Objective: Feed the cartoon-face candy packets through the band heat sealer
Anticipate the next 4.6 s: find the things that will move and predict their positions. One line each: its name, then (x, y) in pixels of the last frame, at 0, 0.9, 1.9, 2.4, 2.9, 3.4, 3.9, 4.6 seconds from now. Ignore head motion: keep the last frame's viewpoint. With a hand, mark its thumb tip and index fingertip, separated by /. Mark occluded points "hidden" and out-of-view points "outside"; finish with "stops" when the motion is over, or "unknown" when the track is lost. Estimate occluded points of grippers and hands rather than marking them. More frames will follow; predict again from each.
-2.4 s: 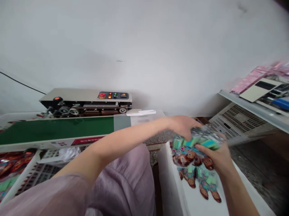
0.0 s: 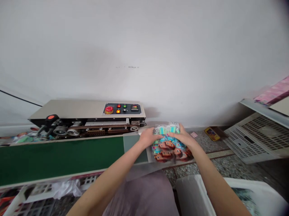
stack of cartoon-face candy packets: (171, 144) (164, 143) stops
cartoon-face candy packet: hidden hidden (141, 144) (135, 145) (100, 149) (100, 149) (100, 149) hidden
cartoon-face candy packet: hidden hidden hidden hidden hidden (139, 146) (132, 145) (63, 152)
left hand: (164, 137)/(159, 131) (146, 145)/(150, 134) (149, 153)/(148, 139) (144, 151)/(142, 139) (151, 161)/(150, 146) (143, 153)/(145, 140) (135, 149)/(135, 139) (144, 151)/(146, 139)
right hand: (168, 133)/(173, 124) (157, 140)/(153, 131) (151, 147)/(149, 136) (150, 148)/(150, 137) (151, 146)/(150, 136) (149, 143)/(151, 134) (149, 144)/(151, 134) (149, 144)/(148, 135)

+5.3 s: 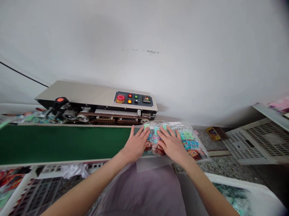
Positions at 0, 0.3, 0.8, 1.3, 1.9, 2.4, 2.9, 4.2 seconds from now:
cartoon-face candy packet: (147, 138) (125, 135) (76, 137) (76, 137) hidden hidden hidden hidden
cartoon-face candy packet: hidden hidden hidden (151, 139) (126, 135) (77, 136) (77, 136) hidden
cartoon-face candy packet: hidden hidden hidden hidden hidden (153, 139) (148, 138) (54, 137)

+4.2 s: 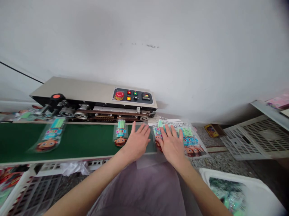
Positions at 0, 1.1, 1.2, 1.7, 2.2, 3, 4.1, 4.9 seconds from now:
cartoon-face candy packet: hidden hidden hidden hidden (155, 137) (141, 133) (10, 139) hidden
left hand: (150, 138)/(151, 130) (162, 138)/(163, 129) (161, 138)/(163, 130) (154, 137)/(156, 131) (156, 137)/(158, 130) (136, 135)/(140, 126) (147, 135)/(151, 128) (149, 139)/(146, 129)
right hand: (159, 136)/(161, 128) (166, 137)/(165, 130) (166, 136)/(166, 130) (166, 135)/(165, 131) (160, 138)/(158, 129) (159, 139)/(158, 131) (159, 141)/(158, 132) (160, 142)/(158, 133)

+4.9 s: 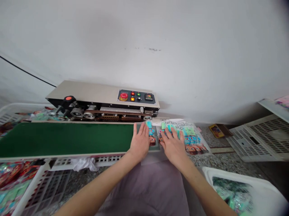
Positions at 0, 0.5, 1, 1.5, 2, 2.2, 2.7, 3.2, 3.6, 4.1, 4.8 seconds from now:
cartoon-face candy packet: (151, 134) (112, 132) (112, 132) hidden hidden hidden hidden hidden hidden hidden hidden
cartoon-face candy packet: hidden hidden (159, 135) (139, 133) (97, 133) (97, 133) (97, 133) hidden hidden hidden hidden
cartoon-face candy packet: hidden hidden hidden hidden (151, 133) (139, 133) (97, 133) (97, 133) hidden hidden hidden
cartoon-face candy packet: hidden hidden hidden hidden hidden hidden (153, 134) (115, 135) (115, 135) (115, 135) hidden
cartoon-face candy packet: hidden hidden hidden hidden hidden hidden hidden (159, 135) (135, 132) (93, 132) hidden
cartoon-face candy packet: hidden hidden hidden hidden hidden hidden hidden hidden hidden (151, 134) (92, 133)
left hand: (152, 138)/(149, 128) (157, 137)/(161, 129) (162, 140)/(163, 130) (149, 136)/(146, 127) (155, 137)/(156, 128) (147, 135)/(147, 126) (158, 141)/(159, 130) (165, 140)/(164, 130) (149, 134)/(147, 126) (153, 139)/(154, 130) (152, 139)/(154, 129)
right hand: (162, 140)/(161, 132) (162, 136)/(163, 127) (165, 134)/(164, 127) (161, 136)/(159, 128) (165, 141)/(160, 134) (164, 139)/(157, 130) (161, 138)/(163, 128) (170, 137)/(171, 128) (155, 134)/(158, 125) (158, 137)/(159, 128) (155, 137)/(157, 129)

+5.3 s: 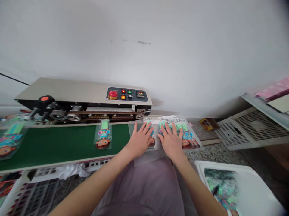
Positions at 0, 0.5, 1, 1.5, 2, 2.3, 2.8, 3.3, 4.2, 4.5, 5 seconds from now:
stack of cartoon-face candy packets: (178, 133) (178, 133) (178, 133) (174, 132) (170, 132) (170, 132) (172, 131) stops
cartoon-face candy packet: (150, 133) (119, 132) (119, 132) (119, 132) hidden hidden hidden hidden hidden hidden hidden
cartoon-face candy packet: hidden (155, 131) (149, 133) (111, 133) (111, 133) (111, 133) hidden hidden hidden hidden hidden
cartoon-face candy packet: hidden hidden hidden hidden hidden hidden (151, 132) (150, 132) (94, 135) stops
cartoon-face candy packet: hidden hidden hidden hidden hidden hidden hidden hidden (147, 132) (132, 131) (82, 135)
left hand: (154, 138)/(155, 128) (150, 135)/(148, 127) (151, 138)/(153, 130) (160, 137)/(160, 129) (164, 137)/(163, 128) (158, 138)/(157, 128) (148, 138)/(152, 128) (154, 139)/(156, 129) (152, 137)/(152, 127) (140, 133)/(138, 124) (155, 140)/(155, 131)
right hand: (162, 133)/(162, 126) (156, 127)/(155, 120) (157, 134)/(159, 126) (169, 131)/(169, 124) (179, 131)/(182, 125) (166, 129)/(167, 122) (158, 134)/(159, 127) (158, 136)/(156, 128) (163, 131)/(163, 125) (150, 132)/(154, 124) (159, 134)/(162, 126)

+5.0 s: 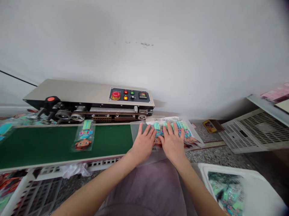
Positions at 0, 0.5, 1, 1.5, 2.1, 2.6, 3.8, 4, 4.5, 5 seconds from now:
cartoon-face candy packet: hidden (149, 133) (112, 135) (112, 135) hidden hidden hidden hidden hidden hidden
cartoon-face candy packet: hidden hidden (151, 134) (144, 134) (90, 136) (90, 136) hidden hidden hidden hidden
cartoon-face candy packet: hidden hidden hidden (153, 133) (144, 133) (98, 135) hidden hidden hidden hidden
cartoon-face candy packet: hidden hidden hidden hidden (155, 133) (148, 133) (32, 140) (32, 140) hidden hidden
cartoon-face candy packet: hidden hidden hidden hidden hidden hidden hidden (152, 132) (143, 133) (100, 135)
left hand: (156, 141)/(157, 132) (152, 139)/(154, 131) (150, 139)/(155, 130) (144, 137)/(147, 128) (148, 138)/(149, 129) (157, 141)/(156, 130) (143, 136)/(146, 130) (153, 136)/(156, 128) (148, 140)/(148, 130) (148, 137)/(152, 128)
right hand: (161, 135)/(163, 128) (157, 137)/(158, 129) (156, 137)/(157, 130) (149, 136)/(151, 127) (156, 136)/(156, 128) (174, 133)/(178, 126) (152, 131)/(153, 124) (163, 132)/(162, 125) (159, 133)/(156, 125) (159, 135)/(157, 127)

